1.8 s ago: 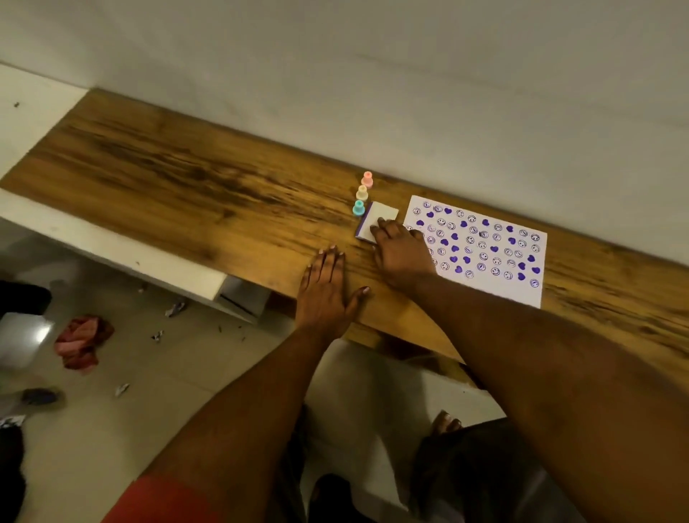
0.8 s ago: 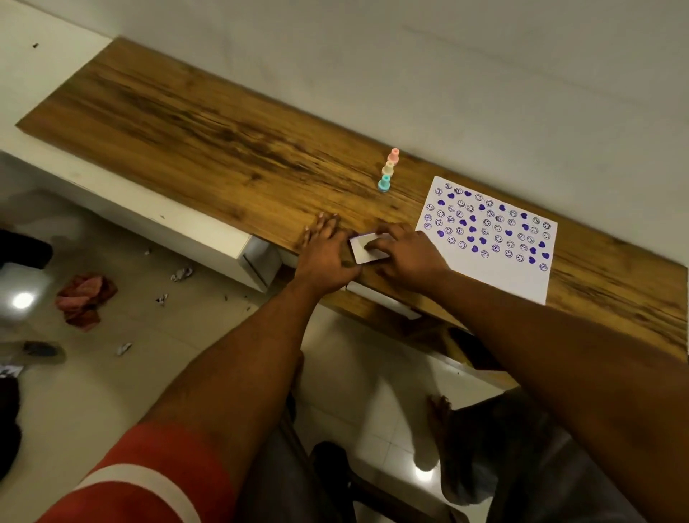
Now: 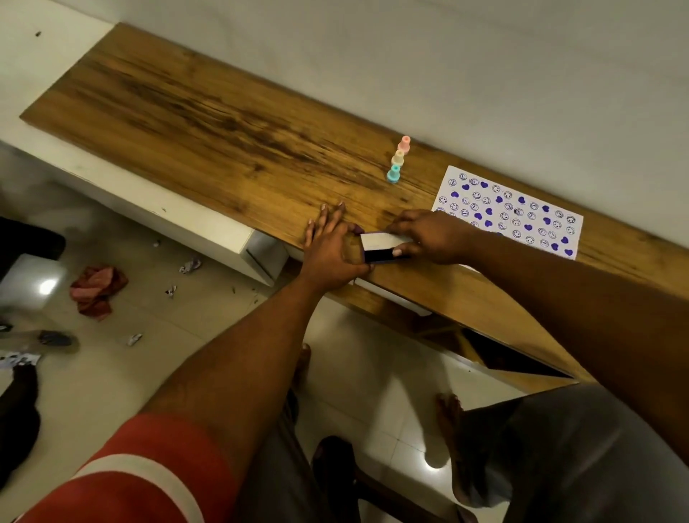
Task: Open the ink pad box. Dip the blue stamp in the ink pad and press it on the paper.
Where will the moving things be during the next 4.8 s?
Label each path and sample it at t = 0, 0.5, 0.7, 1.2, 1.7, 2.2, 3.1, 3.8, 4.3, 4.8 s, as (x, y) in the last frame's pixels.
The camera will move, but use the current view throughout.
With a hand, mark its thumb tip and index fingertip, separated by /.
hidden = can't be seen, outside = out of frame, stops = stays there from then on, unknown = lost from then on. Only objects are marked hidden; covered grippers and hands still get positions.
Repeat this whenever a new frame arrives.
purple ink pad box with white lid: (383, 248) (384, 236) (383, 232) (383, 230) (374, 237) (374, 237) (374, 237) (374, 237) (375, 234) (379, 234)
blue stamp: (394, 173) (394, 173) (394, 173) (394, 173) (394, 173) (378, 175) (342, 215) (383, 230) (383, 236) (383, 241)
left hand: (368, 266)/(357, 232) (369, 264)/(354, 227) (370, 263)/(352, 225) (371, 262)/(354, 225) (368, 251)/(347, 208) (339, 218)/(321, 196) (339, 223)/(333, 213) (347, 233)/(340, 212) (373, 264)/(367, 223) (375, 264)/(368, 224)
right hand: (395, 249)/(387, 227) (390, 213)/(391, 219) (385, 208)/(387, 210) (387, 209)/(384, 201) (402, 169)/(403, 165) (374, 171)/(383, 166) (338, 213)/(343, 212) (383, 231)/(384, 223) (385, 236)/(386, 226) (387, 242)/(387, 230)

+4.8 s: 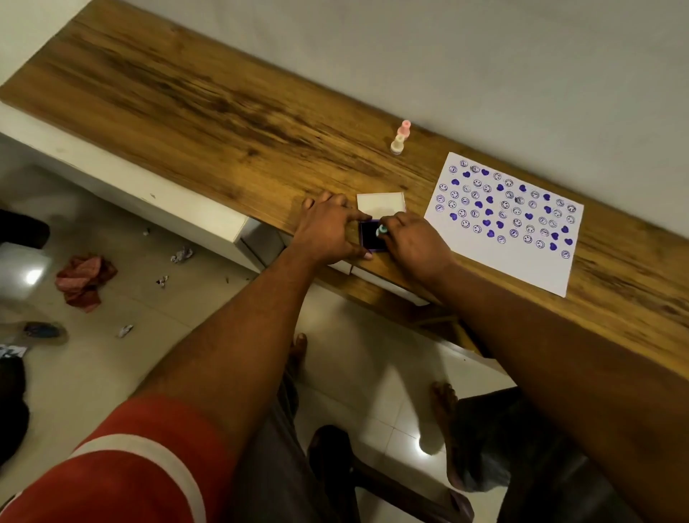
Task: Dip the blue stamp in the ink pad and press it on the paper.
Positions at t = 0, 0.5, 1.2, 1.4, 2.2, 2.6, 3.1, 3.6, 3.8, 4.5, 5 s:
blue stamp: (381, 230) (393, 222) (534, 242) (530, 242) (518, 239) (520, 240) (553, 220) (368, 203) (347, 205) (339, 209) (340, 209)
left hand: (373, 253)/(366, 212) (377, 254)/(370, 207) (514, 288)/(499, 250) (512, 286)/(498, 249) (508, 289)/(495, 252) (511, 287)/(500, 249) (445, 241)/(438, 205) (349, 230)/(335, 197) (348, 223)/(336, 200) (346, 221)/(336, 205) (345, 216)/(337, 206)
right hand: (385, 231)/(385, 218) (395, 223)/(395, 212) (531, 245)/(536, 237) (528, 244)/(532, 237) (518, 242)/(520, 231) (519, 242)/(520, 232) (545, 219)/(546, 220) (368, 208)/(369, 196) (347, 211)/(348, 199) (340, 207)/(343, 200) (345, 211)/(335, 199)

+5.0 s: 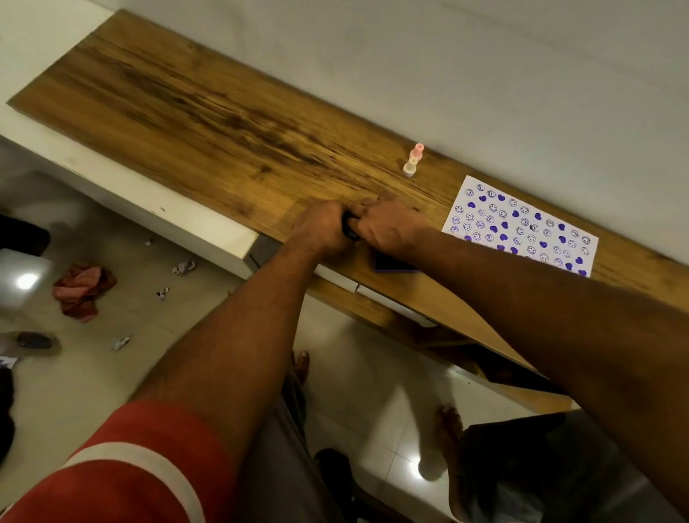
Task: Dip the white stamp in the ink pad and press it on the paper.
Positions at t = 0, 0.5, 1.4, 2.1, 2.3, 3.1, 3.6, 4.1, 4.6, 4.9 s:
purple ink pad box with white lid: (389, 261) (389, 261) (389, 261) (389, 261) (389, 261) (389, 261) (396, 244) (395, 242) (398, 241) (397, 235)
white stamp: (410, 167) (410, 168) (436, 225) (399, 250) (382, 249) (397, 247) (411, 252) (410, 254) (413, 252) (512, 258)
left hand: (358, 237)/(350, 226) (362, 241)/(352, 216) (397, 248)/(387, 208) (400, 269)/(393, 248) (377, 266)/(373, 247) (364, 262)/(359, 248) (398, 268)/(382, 219) (394, 269)/(380, 231) (398, 271)/(386, 229) (476, 289)/(462, 241)
right hand: (359, 232)/(349, 219) (413, 176)/(411, 159) (445, 228)/(446, 223) (404, 256)/(411, 250) (390, 255)/(390, 247) (399, 256)/(402, 245) (415, 258)/(417, 248) (416, 259)/(415, 250) (418, 257)/(417, 248) (521, 267)/(527, 257)

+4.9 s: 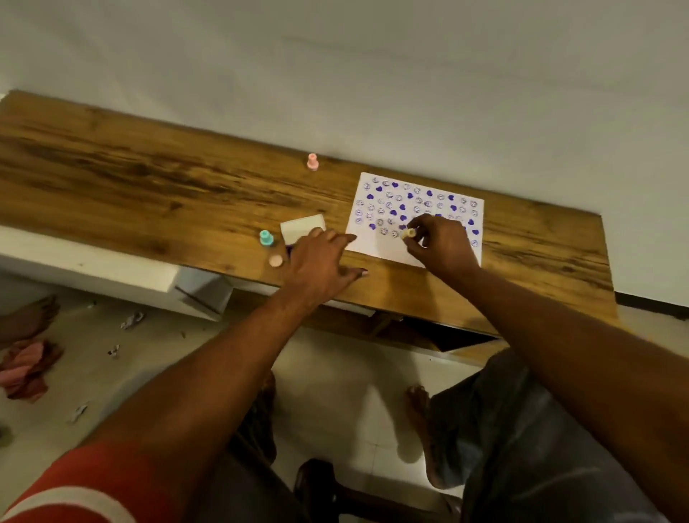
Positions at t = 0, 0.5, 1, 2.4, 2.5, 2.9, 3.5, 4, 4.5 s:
white stamp: (409, 233) (451, 235) (447, 238) (443, 238) (453, 224) (356, 216) (268, 253) (269, 257) (269, 259)
left hand: (369, 265)/(351, 227) (432, 265)/(407, 236) (427, 264)/(412, 245) (383, 265)/(375, 236) (347, 260)/(339, 232) (282, 266)/(267, 247) (274, 264)/(265, 257) (273, 259)/(262, 250) (273, 259)/(263, 250)
right hand: (404, 238)/(410, 228) (448, 240)/(450, 236) (445, 242)/(445, 239) (436, 240)/(442, 230) (440, 224)/(448, 219) (350, 218)/(360, 213) (267, 256)/(269, 244) (270, 256)/(267, 245) (277, 260)/(260, 241)

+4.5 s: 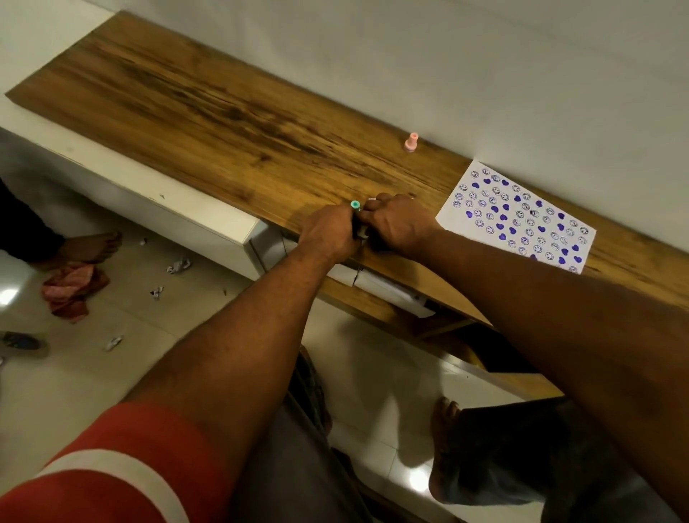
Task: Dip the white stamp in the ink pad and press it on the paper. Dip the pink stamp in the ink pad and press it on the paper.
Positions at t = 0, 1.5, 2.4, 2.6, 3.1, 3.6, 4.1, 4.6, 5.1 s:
pink stamp: (411, 141) (412, 155) (430, 241) (412, 243) (374, 243) (397, 231) (417, 235) stops
left hand: (362, 234)/(352, 223) (378, 201)/(365, 190) (427, 263)/(419, 237) (409, 257)/(404, 232) (372, 252)/(365, 229) (362, 246)/(357, 228) (367, 241)/(353, 217) (389, 244)/(377, 224) (407, 244)/(396, 223)
right hand: (370, 235)/(356, 212) (416, 153)/(413, 150) (438, 243)/(443, 233) (419, 242)/(424, 235) (376, 237)/(381, 232) (397, 233)/(398, 223) (418, 234)/(421, 227) (413, 235)/(414, 232) (418, 231)/(419, 230)

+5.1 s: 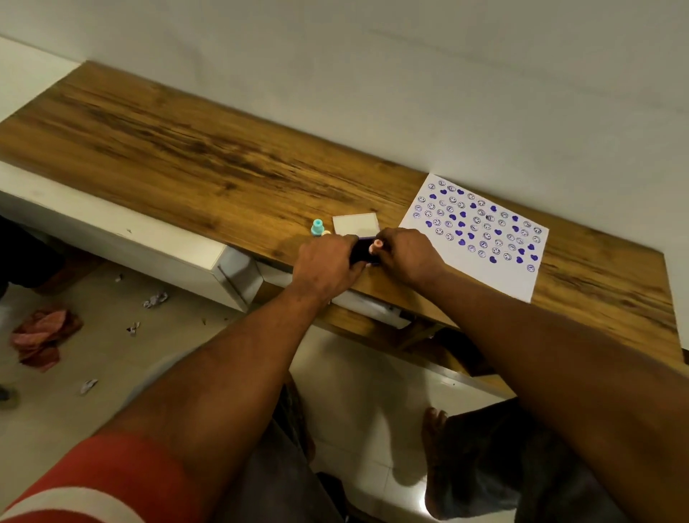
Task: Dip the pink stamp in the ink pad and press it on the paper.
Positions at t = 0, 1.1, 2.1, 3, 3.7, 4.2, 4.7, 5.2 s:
pink stamp: (376, 247) (526, 255) (509, 255) (473, 235) (328, 252) (320, 258) (320, 257) (323, 262)
left hand: (366, 256)/(354, 237) (491, 309)/(492, 273) (489, 310)/(489, 273) (396, 290)/(388, 256) (328, 262)/(313, 257) (324, 263)/(314, 255) (325, 260)/(312, 254) (327, 265)/(318, 251)
right hand: (375, 243)/(378, 242) (527, 257)/(527, 253) (511, 257)/(512, 252) (465, 236)/(470, 234) (326, 257)/(330, 245) (319, 255)/(320, 246) (323, 252)/(313, 245) (325, 258)/(316, 251)

